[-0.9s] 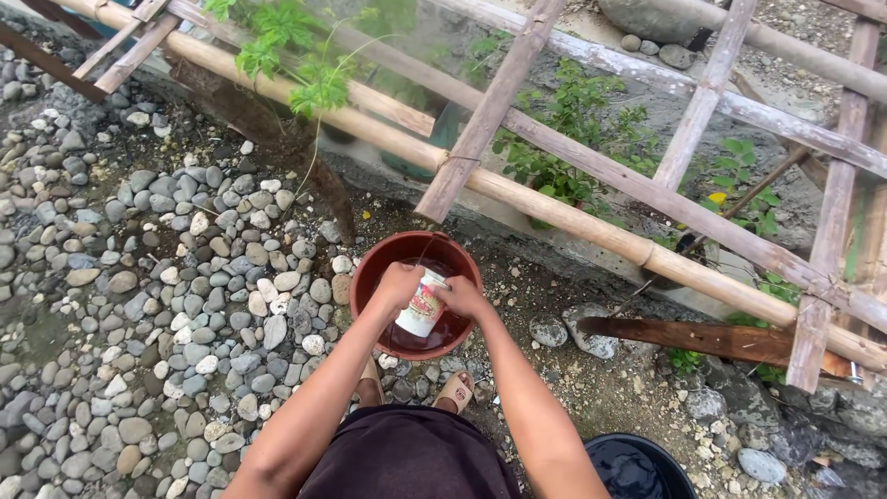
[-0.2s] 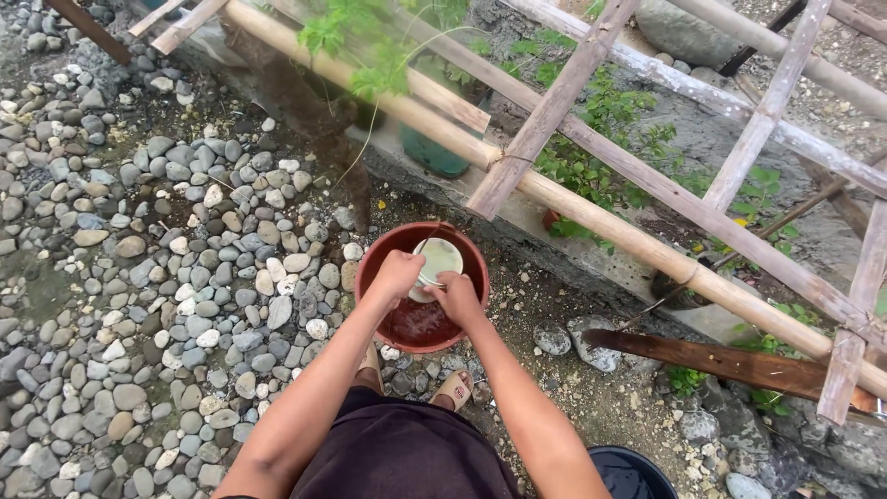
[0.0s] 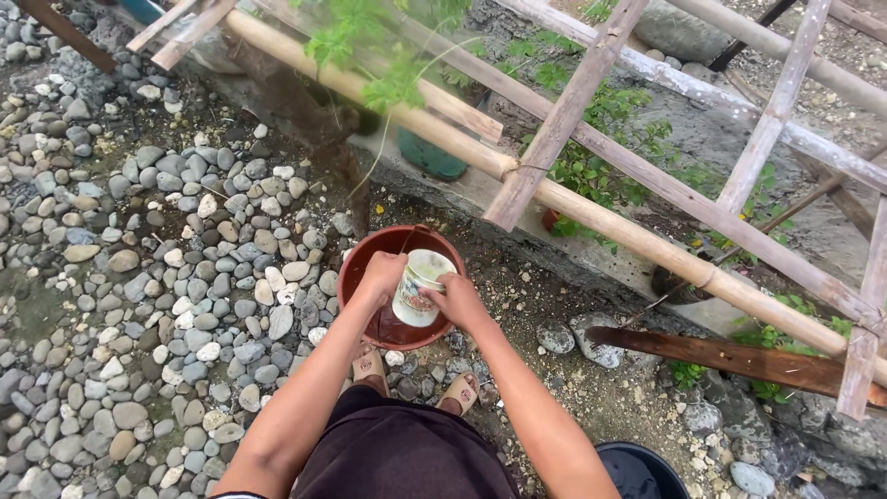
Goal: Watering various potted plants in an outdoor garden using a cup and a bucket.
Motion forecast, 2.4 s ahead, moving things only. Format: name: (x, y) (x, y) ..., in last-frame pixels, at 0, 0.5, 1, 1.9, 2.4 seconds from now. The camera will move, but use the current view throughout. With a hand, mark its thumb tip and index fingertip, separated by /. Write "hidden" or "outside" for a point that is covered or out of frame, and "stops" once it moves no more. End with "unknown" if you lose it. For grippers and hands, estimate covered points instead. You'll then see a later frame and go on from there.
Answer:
reddish-brown plastic bucket: (402, 288) (333, 268) (372, 275) (478, 276) (453, 275)
white printed plastic cup: (421, 288) (408, 230) (513, 239) (554, 268) (447, 294)
left hand: (405, 256)/(411, 267) (353, 244)/(346, 258) (386, 248)/(379, 263) (487, 251)/(474, 263) (458, 249)/(454, 264)
right hand: (421, 292)/(435, 292) (404, 248)/(415, 246) (531, 214)/(546, 204) (571, 259)/(579, 257) (459, 288)/(461, 294)

